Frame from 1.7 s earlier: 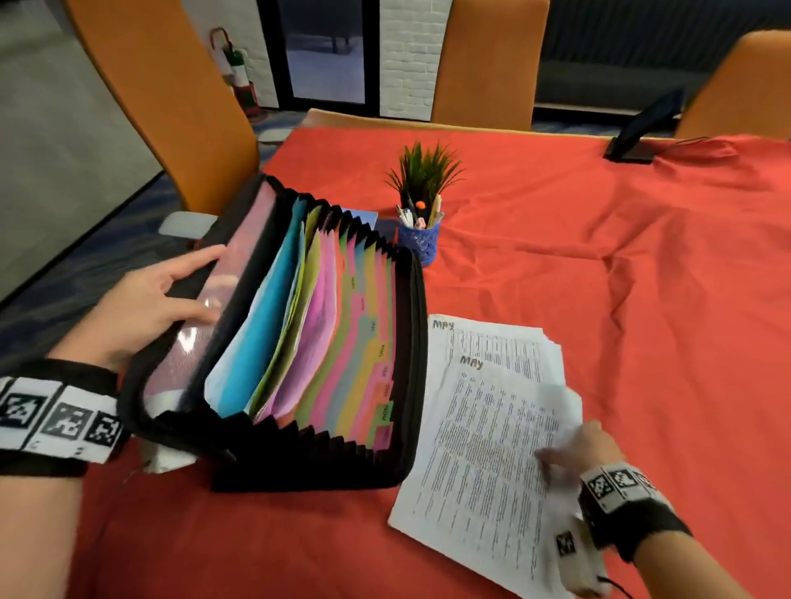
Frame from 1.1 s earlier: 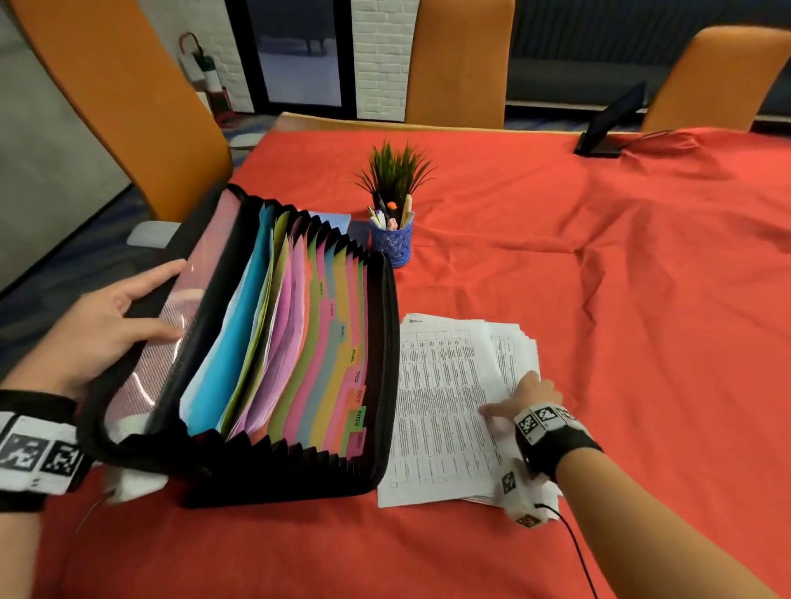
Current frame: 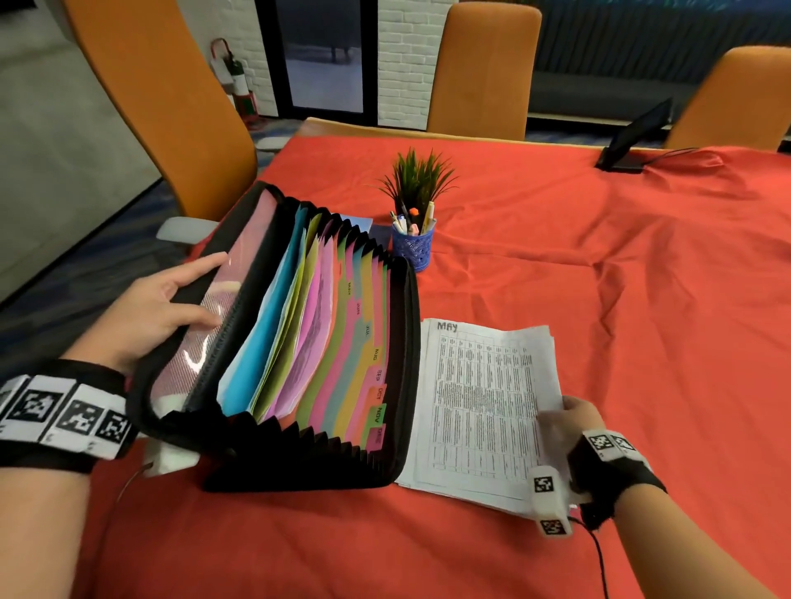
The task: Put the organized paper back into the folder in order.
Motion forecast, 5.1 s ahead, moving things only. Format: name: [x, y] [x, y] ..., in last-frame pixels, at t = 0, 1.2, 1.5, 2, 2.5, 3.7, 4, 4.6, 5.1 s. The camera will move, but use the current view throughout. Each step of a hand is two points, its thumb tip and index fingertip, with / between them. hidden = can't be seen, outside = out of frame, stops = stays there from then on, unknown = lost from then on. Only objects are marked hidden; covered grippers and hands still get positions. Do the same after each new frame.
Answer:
black accordion folder with colored dividers: [290, 343] [288, 360] [289, 360] [288, 358] [284, 359] [287, 360] [284, 361] [283, 354] [264, 345]
printed sheets labeled May: [484, 414] [494, 345] [487, 356] [457, 321] [467, 298] [422, 271] [405, 278] [335, 327] hidden
left hand: [221, 322]/[232, 252] [234, 327]/[249, 257] [235, 328]/[248, 257] [236, 325]/[252, 257] [228, 324]/[246, 254] [231, 326]/[249, 258] [226, 325]/[246, 256] [222, 324]/[230, 256] [183, 320]/[187, 254]
right hand: [538, 421]/[535, 411] [565, 313]/[529, 296] [569, 350]/[527, 315] [533, 295]/[506, 284] [554, 263]/[526, 256] [467, 243]/[463, 241] [444, 249]/[440, 244] [333, 330]/[334, 329] [447, 303]/[447, 305]

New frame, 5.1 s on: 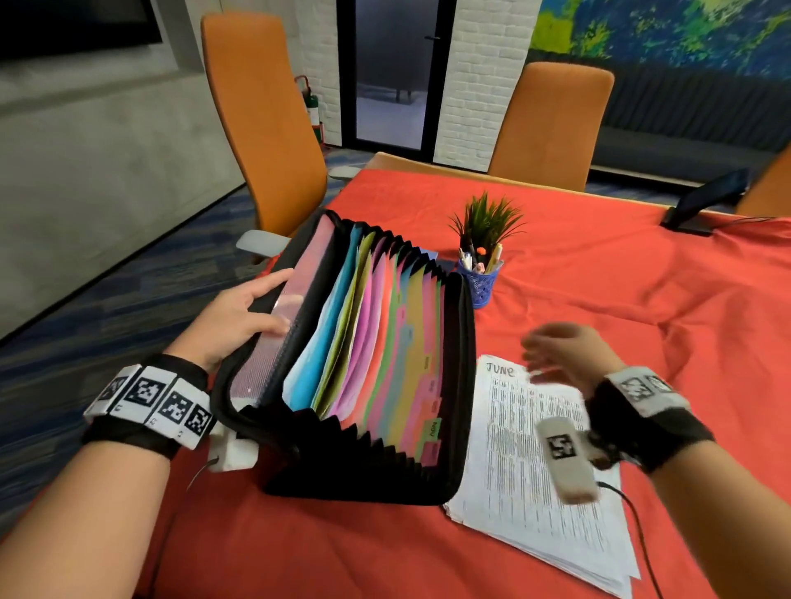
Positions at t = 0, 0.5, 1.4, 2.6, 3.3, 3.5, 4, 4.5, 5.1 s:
black accordion folder with colored dividers: [352, 361] [376, 365] [371, 350] [396, 347] [390, 342] [388, 342] [392, 343] stops
printed sheets labeled June: [531, 463] [554, 460] [575, 469] [540, 456] [559, 459] [521, 456] [518, 454] [542, 456] [560, 457]
left hand: [288, 328]/[299, 269] [319, 335]/[335, 274] [306, 320]/[322, 255] [365, 330]/[386, 334] [365, 318]/[415, 299] [359, 321]/[407, 300] [361, 321]/[406, 297] [380, 317]/[435, 287] [364, 316]/[424, 312]
right hand: [527, 345]/[526, 347] [592, 507]/[627, 496] [612, 500]/[610, 493] [600, 495]/[595, 488] [640, 499]/[628, 499] [588, 503]/[583, 509] [579, 499]/[574, 496] [614, 485]/[609, 479] [629, 502]/[656, 465]

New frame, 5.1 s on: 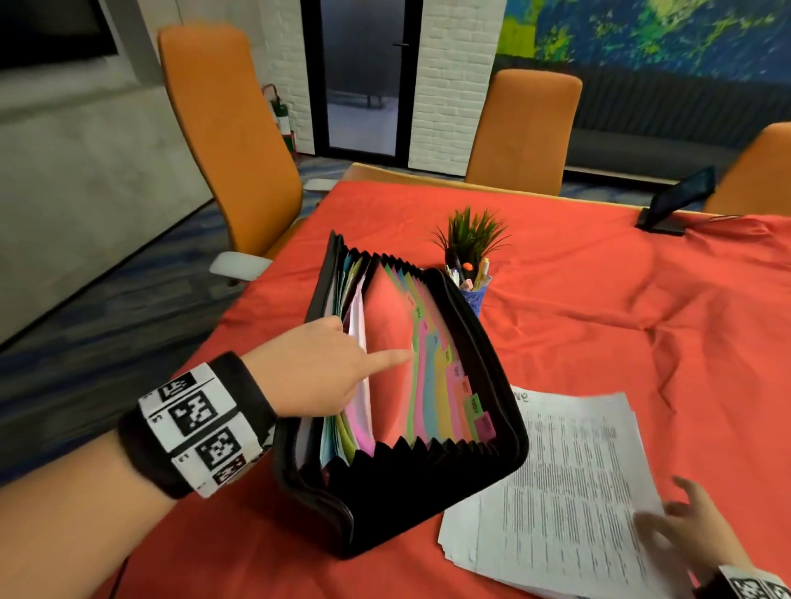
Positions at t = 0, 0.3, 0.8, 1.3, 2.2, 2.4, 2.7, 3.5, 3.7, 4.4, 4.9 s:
black accordion folder with colored dividers: [393, 389] [369, 390] [370, 388] hidden hidden hidden hidden [365, 398] [359, 396] [372, 394] [368, 395]
printed sheets labeled June: [569, 492] [565, 485] [564, 480] hidden hidden hidden hidden [375, 347] [355, 367] [364, 370] [364, 370]
left hand: [355, 361]/[419, 352] [330, 360]/[424, 351] [337, 360]/[411, 351] unknown
right hand: [639, 528]/[661, 485] [639, 506]/[632, 503] [642, 509]/[637, 500] unknown

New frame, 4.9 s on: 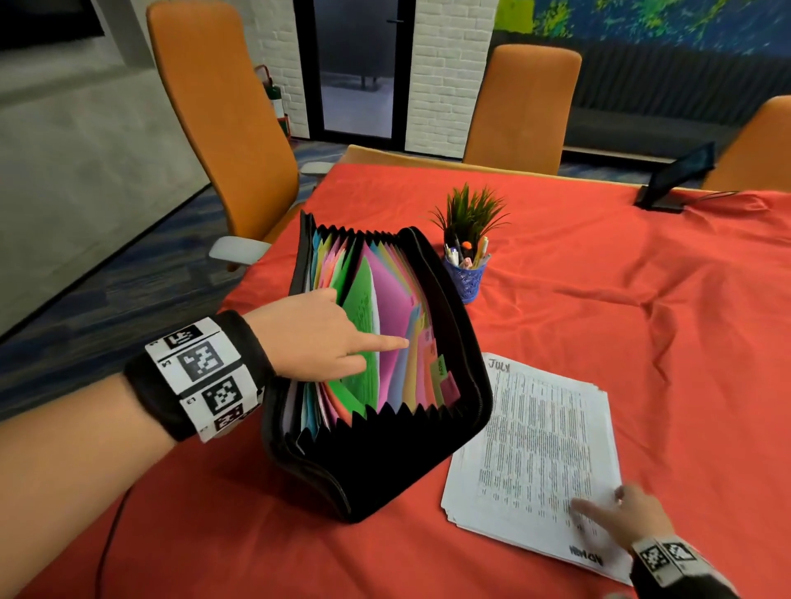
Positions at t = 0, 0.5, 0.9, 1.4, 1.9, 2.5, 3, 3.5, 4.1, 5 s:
printed sheets labeled July: [538, 459] [553, 463] [545, 458] [542, 459] [535, 466] [529, 467] [544, 470] [555, 484] [549, 479] [550, 498]
left hand: [376, 344]/[422, 329] [351, 330]/[346, 347] [353, 323]/[344, 349] [346, 322]/[334, 342] [345, 330]/[336, 343] [343, 330]/[335, 345] [346, 328]/[334, 345] [353, 328]/[344, 342] stops
right hand: [569, 509]/[614, 506] [623, 513]/[621, 512] [608, 503]/[606, 507] [616, 518]/[606, 503] [582, 487]/[592, 509] [580, 474]/[587, 470] [601, 469]/[591, 470] [614, 489]/[590, 462] [613, 479]/[591, 473] [565, 440]/[591, 429]

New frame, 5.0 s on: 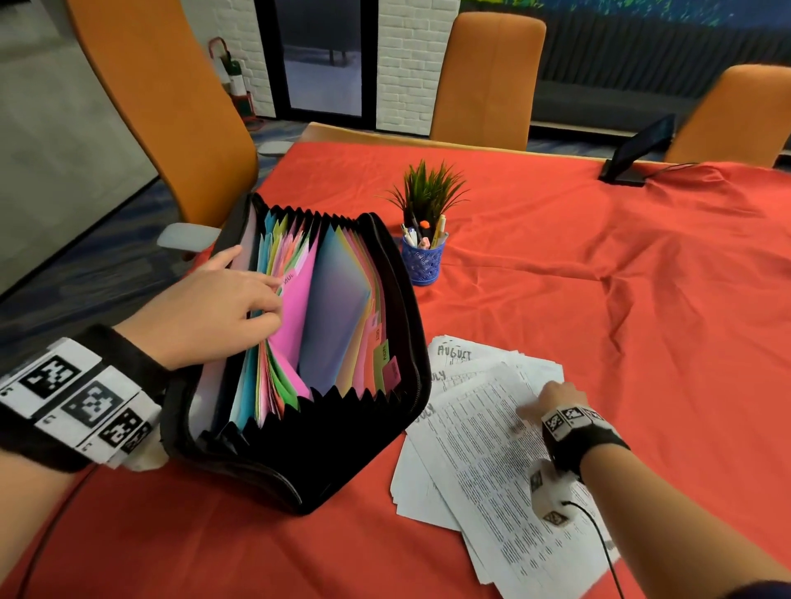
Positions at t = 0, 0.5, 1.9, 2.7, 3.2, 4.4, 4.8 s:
black accordion folder with colored dividers: [300, 350] [298, 348] [297, 355] [296, 354] [303, 351] [286, 356] [297, 353]
printed sheets labeled July: [501, 475] [504, 467] [434, 292] [347, 299] [300, 312] hidden hidden
printed sheets labeled August: [463, 361] [463, 361] [463, 361] [463, 361] [463, 361] [511, 446] [498, 439]
left hand: [273, 314]/[274, 332] [275, 317]/[273, 336] [280, 314]/[294, 337] [273, 317]/[280, 340] [285, 311]/[311, 315] [262, 323]/[252, 352] [277, 322]/[262, 351]
right hand: [520, 417]/[546, 405] [537, 406]/[539, 399] [425, 194]/[432, 193] [335, 228]/[348, 241] [353, 286]/[341, 288] [527, 464]/[578, 438] [559, 454]/[561, 459]

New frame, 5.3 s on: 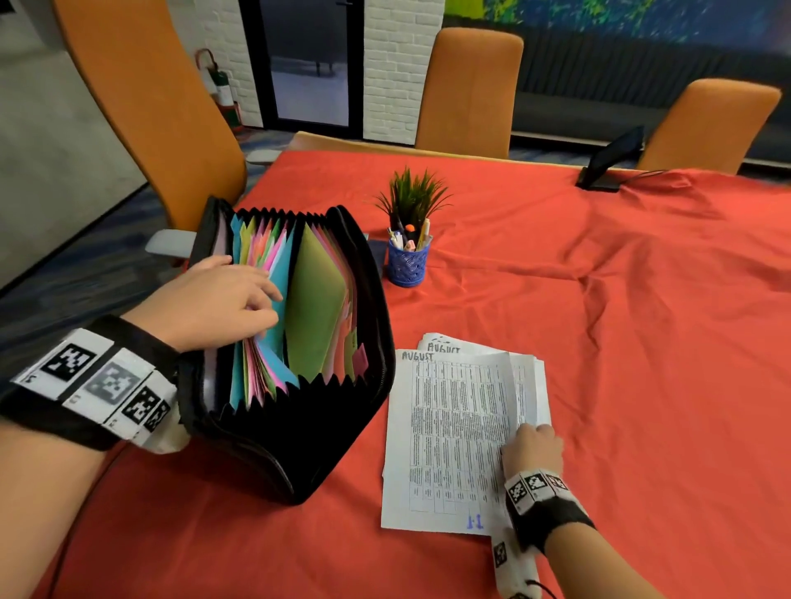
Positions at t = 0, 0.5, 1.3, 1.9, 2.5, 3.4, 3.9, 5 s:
black accordion folder with colored dividers: [288, 346] [287, 347] [285, 345] [268, 341] [273, 339] [294, 347] [299, 349] [279, 346]
printed sheets labeled August: [451, 438] [452, 439] [454, 455] [473, 448] [469, 444] [393, 263] [358, 271] [280, 306]
left hand: [270, 319]/[253, 350] [268, 319]/[248, 348] [270, 320]/[250, 349] [257, 321]/[246, 341] [262, 317]/[247, 346] [274, 305]/[280, 325] [268, 306]/[271, 331] [282, 309]/[336, 277]
right hand: [521, 444]/[521, 440] [519, 441]/[518, 441] [500, 451]/[515, 433] [494, 396]/[529, 385] [511, 430]/[517, 423] [383, 170]/[410, 164] [343, 194]/[358, 184] [512, 407]/[529, 401]

